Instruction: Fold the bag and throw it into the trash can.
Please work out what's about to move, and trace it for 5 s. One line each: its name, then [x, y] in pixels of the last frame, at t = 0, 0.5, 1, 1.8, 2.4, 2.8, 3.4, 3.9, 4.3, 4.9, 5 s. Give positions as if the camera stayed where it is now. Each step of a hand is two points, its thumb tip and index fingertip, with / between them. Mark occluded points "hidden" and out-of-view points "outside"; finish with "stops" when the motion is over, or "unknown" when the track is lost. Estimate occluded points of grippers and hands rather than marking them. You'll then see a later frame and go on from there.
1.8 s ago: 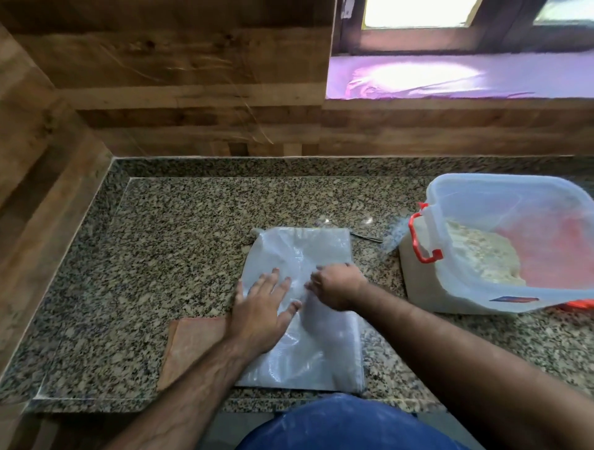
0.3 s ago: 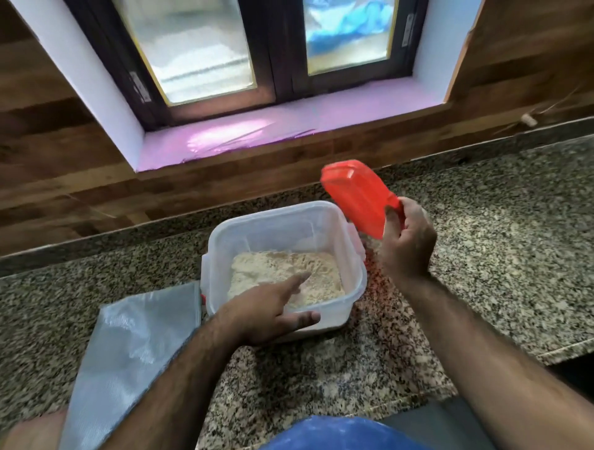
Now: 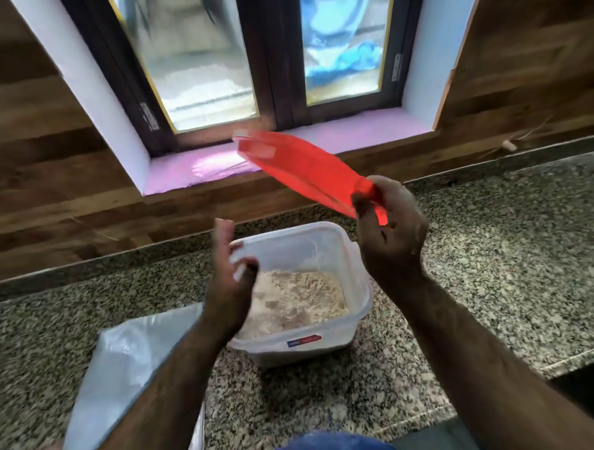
translucent plastic bag: [135, 380] [135, 380] [135, 380] [135, 380] [135, 380] [135, 380] [135, 380] [135, 380] [135, 380] [122, 410] [124, 410]
clear plastic flour container: [297, 297] [297, 297] [297, 297] [297, 297] [297, 297] [300, 339] [286, 260] [282, 250] [287, 243] stops
red container lid: [311, 174] [278, 264] [300, 279] [298, 276] [296, 274] [292, 270] [276, 206] [271, 196] stops
left hand: [255, 254]/[227, 218] [193, 250]/[217, 252] [217, 260]/[235, 275] [236, 245]/[239, 278] [235, 260]/[220, 273] [264, 297]/[247, 272] [256, 220]/[240, 208] [251, 215]/[223, 199] [170, 346]/[151, 322] [77, 424]/[86, 409] [80, 423]/[87, 408]
right hand: [363, 194]/[361, 188] [316, 223]/[334, 240] [336, 243]/[358, 254] [328, 244]/[331, 262] [337, 239]/[357, 255] [321, 268]/[323, 269] [294, 212]/[297, 208] [283, 214]/[292, 191] [214, 329]/[223, 298] [192, 376]/[199, 363] [202, 372]/[198, 361]

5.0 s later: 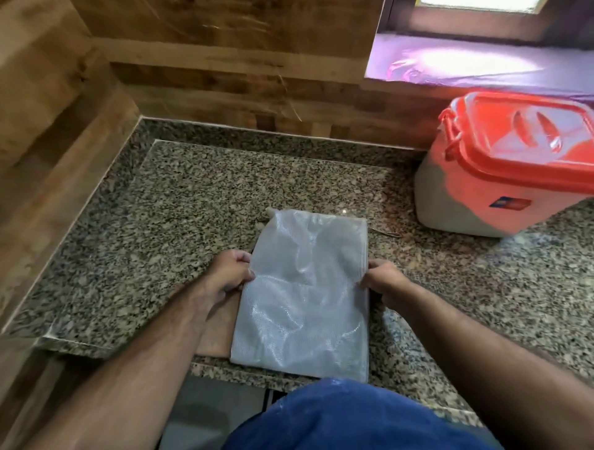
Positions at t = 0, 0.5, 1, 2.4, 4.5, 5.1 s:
translucent plastic bag: [304, 292] [319, 299] [321, 308] [374, 302] outside outside
blue dustpan: hidden hidden hidden outside outside [194, 433]
left hand: [249, 281]/[256, 272] [241, 274]/[258, 270] [321, 296]/[318, 268] [314, 306]/[307, 289] outside outside
right hand: [360, 288]/[354, 275] [378, 273]/[363, 273] [362, 279]/[351, 273] [387, 275]/[377, 262] outside outside

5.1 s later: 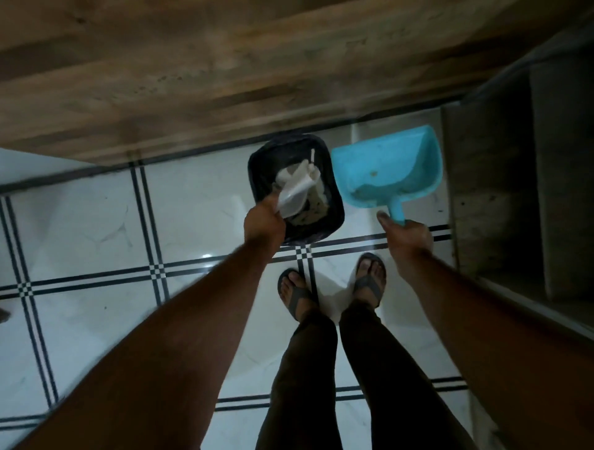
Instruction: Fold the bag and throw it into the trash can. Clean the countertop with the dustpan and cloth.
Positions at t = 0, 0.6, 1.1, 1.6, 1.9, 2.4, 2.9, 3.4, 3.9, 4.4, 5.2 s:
translucent plastic bag: [297, 188] [317, 209] [315, 202] [312, 248] [312, 248] hidden hidden hidden hidden hidden hidden
blue dustpan: [390, 169] [400, 182] [453, 124] outside hidden hidden outside outside outside outside outside
left hand: [278, 211]/[281, 195] [308, 221]/[306, 207] [296, 221]/[297, 209] [506, 221]/[532, 233] unknown
right hand: [381, 211]/[388, 233] [392, 218]/[392, 240] [453, 199]/[453, 215] unknown

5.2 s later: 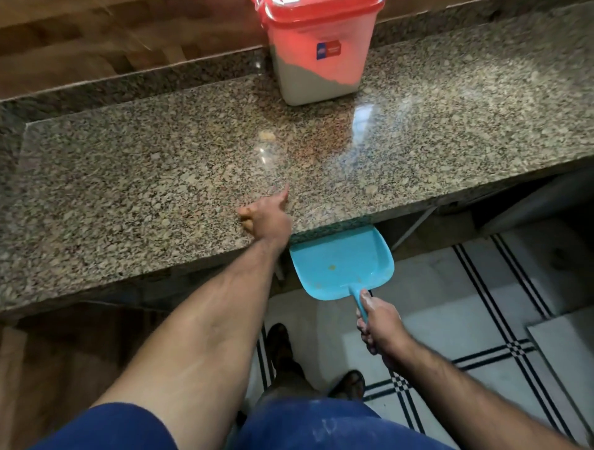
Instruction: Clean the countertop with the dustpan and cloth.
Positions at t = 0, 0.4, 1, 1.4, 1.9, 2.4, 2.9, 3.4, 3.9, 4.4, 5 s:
blue dustpan: [343, 264] [341, 256] [346, 251] [355, 249] [394, 246] [380, 243] [375, 247] [393, 249] [382, 270] [286, 343] outside
orange-brown cloth: [255, 212] [306, 171] [297, 184] [350, 185] [404, 195] [361, 190] [357, 196] [383, 206] [369, 223] [234, 301] outside
left hand: [278, 217]/[287, 187] [297, 163]/[304, 169] [286, 178]/[290, 176] [351, 178]/[353, 185] [388, 196]/[390, 194] [345, 186]/[349, 184] [359, 180]/[362, 183] [367, 198]/[370, 199] [352, 221]/[357, 219] [207, 300]/[215, 292] outside
right hand: [364, 290]/[358, 313] [364, 288]/[359, 311] [368, 280]/[362, 303] [372, 278]/[365, 301] [396, 271]/[387, 293] [393, 270]/[386, 293] [386, 268]/[382, 292] [395, 269]/[392, 293] [391, 285]/[390, 310] [323, 336]/[332, 359] [212, 449]/outside

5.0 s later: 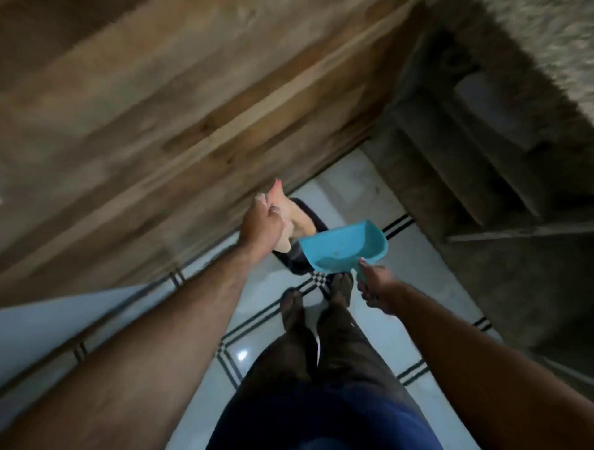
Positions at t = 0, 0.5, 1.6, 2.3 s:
blue dustpan: [344, 247] [293, 238] [299, 240] [289, 241]
orange-brown cloth: [291, 217] [251, 250] [259, 249] [278, 221]
left hand: [273, 208]/[273, 199] [242, 248]/[234, 246] [251, 245]/[242, 237] [273, 226]/[278, 220]
right hand: [362, 258]/[360, 279] [309, 239]/[309, 248] [313, 269]/[320, 267] [309, 215]/[297, 232]

